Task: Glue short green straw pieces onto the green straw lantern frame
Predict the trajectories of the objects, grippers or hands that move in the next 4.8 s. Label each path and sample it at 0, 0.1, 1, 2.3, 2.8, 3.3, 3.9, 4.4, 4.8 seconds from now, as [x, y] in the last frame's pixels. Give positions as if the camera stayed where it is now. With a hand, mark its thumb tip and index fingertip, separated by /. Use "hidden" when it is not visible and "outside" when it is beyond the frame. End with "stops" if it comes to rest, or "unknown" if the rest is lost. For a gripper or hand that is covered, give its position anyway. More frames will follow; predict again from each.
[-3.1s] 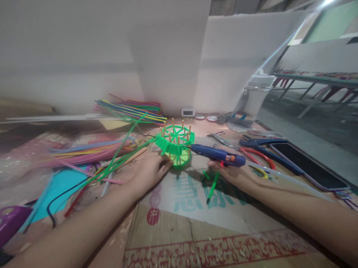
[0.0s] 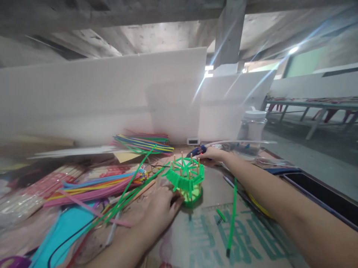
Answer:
long green straw: [233, 216] [233, 216] [233, 222] [226, 195] [239, 202] [246, 207] [242, 210] [248, 207] [243, 208]
short green straw piece: [221, 215] [221, 215] [221, 215] hidden [210, 211] [210, 209] [208, 219] [213, 212] [210, 216]
left hand: [180, 198]/[179, 202] [180, 198]/[179, 202] [180, 198]/[177, 203] [214, 216]/[215, 218] [207, 216]/[209, 211] [200, 216]/[208, 215] [213, 222]/[209, 219] [202, 214]/[206, 208] [208, 218]/[207, 221]
right hand: [195, 158]/[202, 158] [195, 159]/[202, 161] [220, 211]/[221, 210] [229, 195]/[220, 196] [224, 208]/[216, 208] [216, 210]/[215, 214] [214, 221]/[214, 224] [218, 214]/[218, 219] [215, 216]/[212, 220]

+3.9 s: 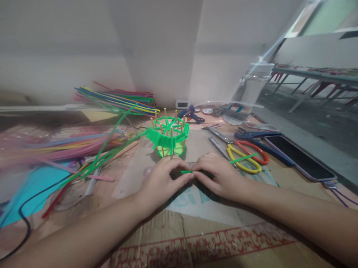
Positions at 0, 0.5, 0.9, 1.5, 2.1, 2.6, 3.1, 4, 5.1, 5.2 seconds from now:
long green straw: [222, 164] [226, 162] [223, 162] [222, 161] [224, 163] [224, 164] [227, 159] [234, 109] [222, 100] [222, 107]
short green straw piece: [187, 172] [192, 166] [189, 170] [188, 169] [190, 170] [190, 171] [189, 168] [186, 160] [170, 150] [174, 153]
scissors with yellow and red handles: [233, 148] [233, 148] [233, 148] [233, 148] [233, 148] [233, 148] [233, 148] [232, 148] [214, 180] [214, 180]
left hand: [191, 174]/[189, 172] [182, 168]/[187, 163] [187, 171]/[186, 174] [187, 170]/[186, 174] [187, 165]/[187, 175] [186, 164]/[188, 174] [190, 176]/[187, 178] [187, 160]/[185, 171] [175, 153]/[170, 164] [178, 156]/[176, 165]
right hand: [193, 174]/[192, 176] [197, 168]/[197, 172] [194, 169]/[191, 173] [193, 169]/[190, 172] [193, 171]/[190, 173] [194, 171]/[191, 174] [193, 177]/[194, 178] [238, 156]/[232, 142] [210, 201]/[189, 171] [211, 205]/[190, 173]

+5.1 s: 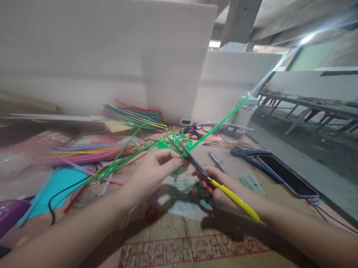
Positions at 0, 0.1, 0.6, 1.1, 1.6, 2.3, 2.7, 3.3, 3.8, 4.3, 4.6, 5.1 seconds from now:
long green straw: [217, 126] [217, 131] [222, 134] [197, 170] stops
short green straw piece: [184, 156] [186, 159] [194, 166] [194, 167] [198, 179] [190, 185] stops
scissors with yellow and red handles: [211, 181] [211, 181] [216, 191] [223, 188] [223, 161] [222, 160] [227, 161] stops
short green straw piece: hidden hidden hidden hidden hidden hidden [188, 175] [189, 174] [196, 158] [187, 153] [185, 154] [183, 154]
left hand: [185, 160]/[180, 168] [186, 163]/[184, 170] [191, 169]/[190, 177] [193, 169]/[191, 179] [193, 181]/[193, 184] [186, 180]/[186, 181] [187, 179]/[187, 179] [185, 177]/[186, 176] [176, 157]/[178, 154] [173, 157]/[175, 148] stops
right hand: [208, 197]/[192, 177] [209, 200]/[193, 179] [211, 210]/[195, 184] [215, 199]/[205, 183] [224, 163]/[220, 154] [219, 163]/[216, 162] [195, 172]/[192, 173] [194, 176]/[191, 175] [196, 161]/[197, 168] [186, 154]/[188, 162] [184, 155]/[186, 163] [181, 156]/[184, 164]

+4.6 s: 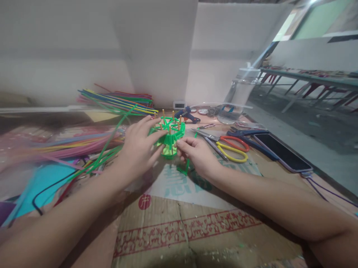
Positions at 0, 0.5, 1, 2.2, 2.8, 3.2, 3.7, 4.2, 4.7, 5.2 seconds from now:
green straw lantern frame: [169, 136] [170, 137] [170, 136] [170, 136] [168, 136] [165, 135] [166, 134] [166, 134] [167, 128] [168, 128]
left hand: [162, 144]/[167, 134] [163, 144]/[167, 134] [163, 144]/[166, 133] [164, 144]/[167, 133] [154, 140]/[160, 120] [153, 145]/[146, 117] [157, 133]/[156, 128] [160, 133]/[159, 132] [132, 115]/[134, 125] [149, 137]/[145, 140]
right hand: [175, 140]/[178, 149] [172, 141]/[177, 149] [180, 139]/[179, 141] [182, 141]/[173, 139] [189, 136]/[190, 138] [186, 140]/[186, 140] [179, 145]/[176, 143] [175, 148]/[172, 148] [179, 133]/[178, 137] [182, 132]/[179, 133]

